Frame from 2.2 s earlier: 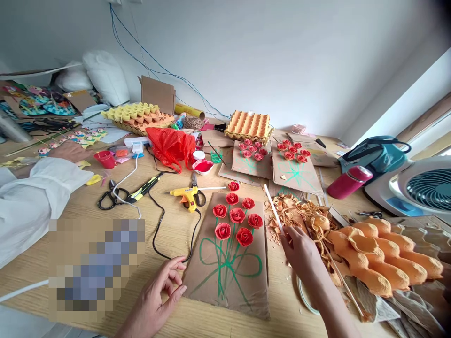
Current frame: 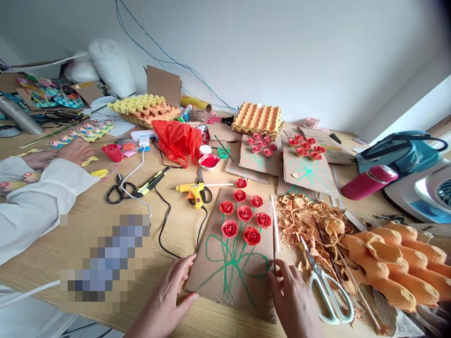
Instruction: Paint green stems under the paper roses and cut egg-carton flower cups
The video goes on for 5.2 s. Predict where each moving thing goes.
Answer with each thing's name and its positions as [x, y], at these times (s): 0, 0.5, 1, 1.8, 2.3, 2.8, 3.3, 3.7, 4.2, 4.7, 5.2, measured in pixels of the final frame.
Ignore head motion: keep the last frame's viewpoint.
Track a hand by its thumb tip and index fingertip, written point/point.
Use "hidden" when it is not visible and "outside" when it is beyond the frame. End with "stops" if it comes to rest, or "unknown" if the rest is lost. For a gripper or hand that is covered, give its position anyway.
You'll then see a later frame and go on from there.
cardboard panel with red roses and green bow: [236, 252] [234, 249] [234, 247] [239, 242] [239, 242] [239, 242] [239, 242] [238, 251] [236, 259] [233, 242] [245, 200]
left hand: [186, 291]/[195, 258] [186, 288]/[195, 257] [186, 287]/[194, 255] [184, 277]/[194, 256] outside unknown
right hand: [272, 271]/[270, 265] [277, 256]/[275, 254] [279, 235]/[276, 236] [285, 252]/[285, 250] unknown

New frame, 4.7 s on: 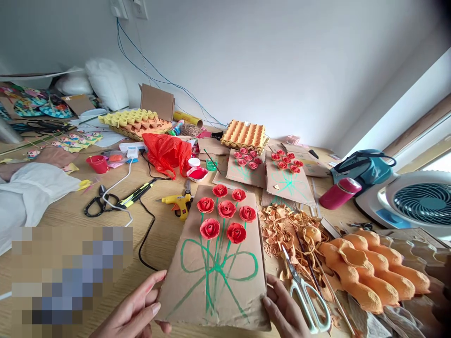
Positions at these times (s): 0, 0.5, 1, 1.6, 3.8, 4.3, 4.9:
cardboard panel with red roses and green bow: [218, 255] [231, 211] [236, 197] [227, 174] hidden [242, 163] [241, 162]
right hand: [267, 294]/[258, 278] [266, 258]/[260, 256] [245, 229]/[249, 234] [233, 196]/[237, 202] unknown

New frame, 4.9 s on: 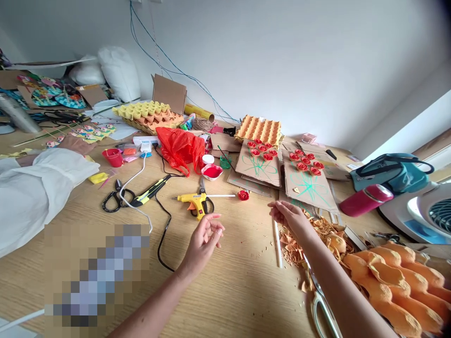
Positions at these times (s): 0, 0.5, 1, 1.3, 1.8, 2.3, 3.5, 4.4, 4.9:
white glue stick: [278, 242] [278, 242] [278, 242] [278, 242] [281, 235] [274, 215] hidden hidden hidden
white-handled scissors: [319, 299] [319, 299] [322, 296] [337, 317] [236, 264] [233, 260] [232, 257] [235, 265] [247, 270]
left hand: [222, 228]/[220, 217] [213, 223]/[215, 236] [223, 233]/[227, 238] [259, 270]/[264, 267] [249, 261]/[249, 259] [245, 259]/[247, 256] [242, 257]/[244, 253] [244, 262]/[248, 271] [215, 263]/[213, 265]
right hand: [275, 201]/[273, 206] [326, 277]/[325, 282] [327, 309]/[330, 306] [331, 325]/[334, 316] [285, 258]/[284, 257] [283, 240]/[282, 244] [337, 200]/[343, 198] [239, 295]/[235, 281] [253, 291]/[255, 284]

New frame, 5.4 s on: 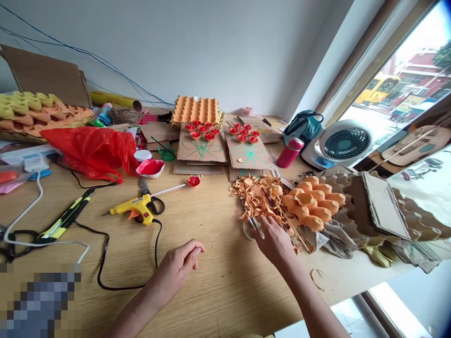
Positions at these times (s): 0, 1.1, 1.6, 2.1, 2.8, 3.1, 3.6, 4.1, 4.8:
white-handled scissors: [252, 222] [249, 223] [249, 224] [245, 225] [238, 225] [228, 228] [230, 232] [247, 225] [240, 236]
orange egg-carton cup: [304, 198] [201, 245] [197, 245] [197, 246] [200, 237] [211, 244] [215, 247] [230, 235] [221, 239]
left hand: [201, 248]/[202, 258] [207, 256]/[205, 234] [205, 254]/[202, 229] [205, 255]/[200, 227] [210, 248]/[202, 223] [224, 255]/[214, 226] [212, 248]/[213, 232] [207, 233]/[210, 217] [228, 250]/[227, 231]
right hand: [258, 227]/[260, 224] [205, 252]/[204, 238] [249, 227]/[252, 223] unknown

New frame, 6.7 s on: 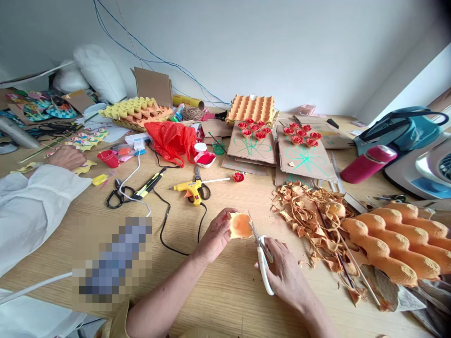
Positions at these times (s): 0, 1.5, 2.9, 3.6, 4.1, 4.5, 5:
orange egg-carton cup: [240, 225] [242, 234] [244, 225] [245, 222] [245, 222] [239, 217] [248, 232]
left hand: [231, 221]/[237, 214] [236, 224]/[241, 224] [241, 234]/[243, 219] [242, 233]/[248, 219] [249, 243]/[249, 216] [244, 233]/[241, 210] [252, 248]/[254, 222]
right hand: [258, 261]/[261, 259] [257, 260]/[269, 271] [260, 253]/[264, 265] [262, 255]/[265, 263] [261, 256]/[270, 267] [260, 256]/[267, 263] [259, 257]/[264, 258]

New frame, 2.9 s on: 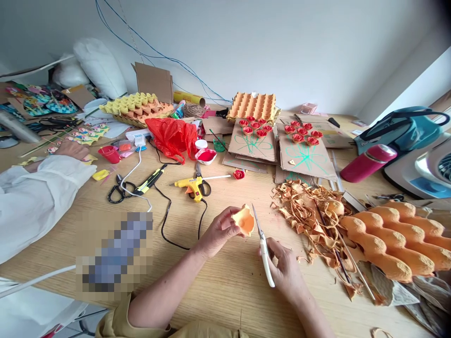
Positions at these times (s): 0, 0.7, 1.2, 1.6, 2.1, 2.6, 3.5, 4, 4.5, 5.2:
white-handled scissors: [264, 246] [266, 244] [265, 245] [264, 245] [263, 245] [263, 247] [263, 248] [263, 249] [264, 248] [272, 241]
orange egg-carton cup: [244, 221] [245, 218] [245, 218] [240, 213] [248, 227] [247, 227] [249, 230] [247, 226] [250, 230] [225, 202]
left hand: [241, 229]/[243, 215] [242, 228]/[248, 215] [249, 238]/[249, 212] [244, 228]/[241, 207] [252, 243]/[254, 218] [249, 240]/[248, 217] [252, 248]/[249, 224] [247, 240]/[245, 216] [251, 245]/[247, 223] [224, 207]/[225, 199]

